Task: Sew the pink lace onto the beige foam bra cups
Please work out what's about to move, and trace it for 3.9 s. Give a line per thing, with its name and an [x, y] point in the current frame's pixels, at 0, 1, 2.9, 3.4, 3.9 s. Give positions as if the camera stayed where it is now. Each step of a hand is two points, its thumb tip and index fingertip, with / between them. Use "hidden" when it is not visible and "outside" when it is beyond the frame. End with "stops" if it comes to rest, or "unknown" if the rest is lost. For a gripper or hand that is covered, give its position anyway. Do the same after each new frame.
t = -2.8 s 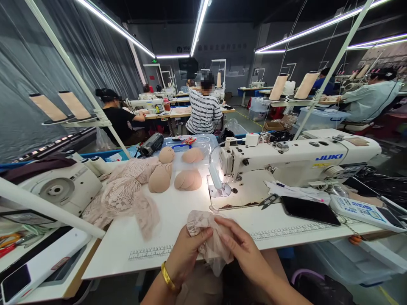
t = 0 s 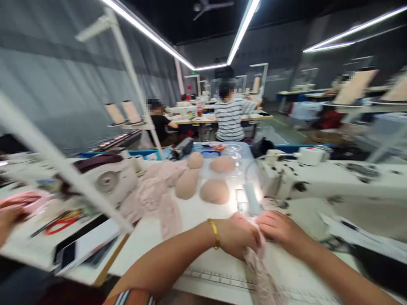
lace-covered beige bra cup: [258, 254] [262, 240] [264, 227] [265, 219] [262, 216]
left hand: [250, 267]/[247, 266] [250, 237]/[247, 240] unknown
right hand: [264, 231]/[267, 232] [277, 217]/[267, 222] [281, 229]/[270, 231] [278, 217]/[270, 219] [277, 215]/[270, 216]

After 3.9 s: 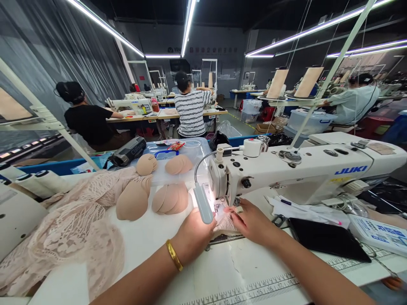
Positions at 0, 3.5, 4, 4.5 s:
right hand: [234, 213]/[228, 216] [237, 212]/[227, 211] [238, 213]/[228, 212] [238, 223]/[230, 226]

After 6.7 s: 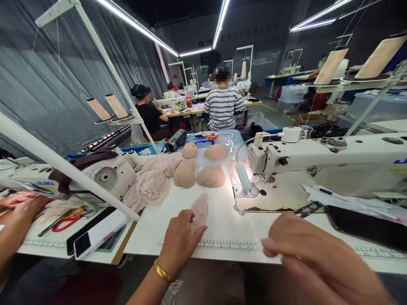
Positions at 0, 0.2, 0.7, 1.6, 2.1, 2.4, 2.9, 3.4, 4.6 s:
pink lace piece: [199, 212] [206, 212] [241, 220] [244, 231] [239, 224] [239, 225] [250, 225] [225, 189] [245, 193]
beige foam bra cup: [184, 176] [184, 176] [184, 176] [184, 176] [184, 176] [186, 167] [234, 230] [221, 193] [244, 203]
left hand: [202, 225]/[196, 221] [204, 215]/[201, 220] [240, 247]/[237, 250] [236, 213]/[236, 214] [206, 175]/[207, 165] [198, 167]/[199, 166] [235, 216]/[235, 206] [217, 197]/[220, 201] [244, 197]/[241, 204]
right hand: [273, 245]/[256, 238] [243, 228]/[236, 231] [257, 210]/[252, 212] [249, 210]/[246, 209] [243, 203]/[247, 206] [244, 201]/[246, 203] [248, 209]/[246, 202] [248, 201]/[241, 198] [258, 199]/[251, 202]

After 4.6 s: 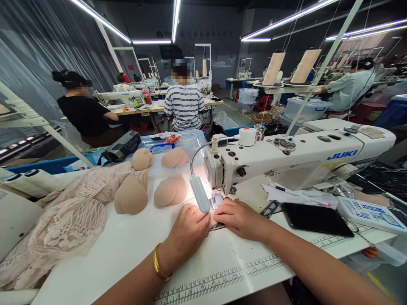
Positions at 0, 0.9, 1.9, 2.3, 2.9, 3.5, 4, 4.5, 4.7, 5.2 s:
pink lace piece: [207, 216] [201, 211] [201, 212] [198, 212] [170, 264] [183, 283] [188, 275] [194, 266] [196, 264] [223, 290]
beige foam bra cup: [210, 220] [210, 218] [209, 220] [207, 221] [171, 295] outside [196, 301] [203, 286] [204, 283] [221, 304]
left hand: [207, 219]/[204, 228] [211, 207]/[209, 211] [210, 204]/[210, 208] [202, 200]/[206, 207] [172, 266]/[178, 251] [178, 282]/[189, 258] [179, 260]/[192, 246] [188, 247]/[197, 236] [192, 245]/[199, 236] outside/[218, 300]
right hand: [222, 217]/[215, 223] [225, 211]/[216, 214] [225, 212]/[215, 214] [222, 212]/[215, 215] [192, 296]/[184, 268] [207, 300]/[215, 232] [215, 282]/[219, 231] [218, 272]/[220, 230] [218, 271]/[220, 230] [221, 245]/[213, 242]

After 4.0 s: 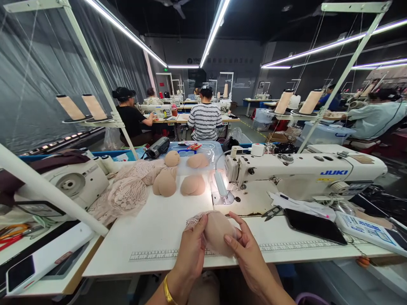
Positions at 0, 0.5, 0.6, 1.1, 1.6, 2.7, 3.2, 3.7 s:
pink lace piece: [210, 229] [214, 225] [215, 224] [232, 241] [235, 226] [239, 226] [229, 216] [227, 216]
beige foam bra cup: [218, 232] [221, 229] [222, 228] [231, 242] [233, 224] [237, 224] [228, 215] [227, 214]
left hand: [207, 213]/[213, 213] [212, 209]/[216, 209] [215, 208]/[218, 208] [226, 240]/[230, 237] [219, 221]/[225, 226] [223, 222]/[234, 224] unknown
right hand: [228, 232]/[230, 212] [230, 229]/[231, 213] [230, 229]/[232, 213] [232, 221]/[226, 218] unknown

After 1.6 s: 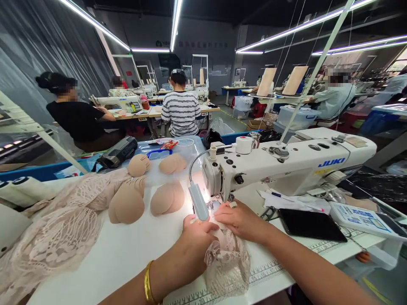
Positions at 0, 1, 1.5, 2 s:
pink lace piece: [226, 257] [231, 250] [217, 238] [215, 241]
beige foam bra cup: [223, 254] [229, 248] [216, 236] [214, 237]
left hand: [204, 254]/[212, 261] [209, 252]/[224, 250] unknown

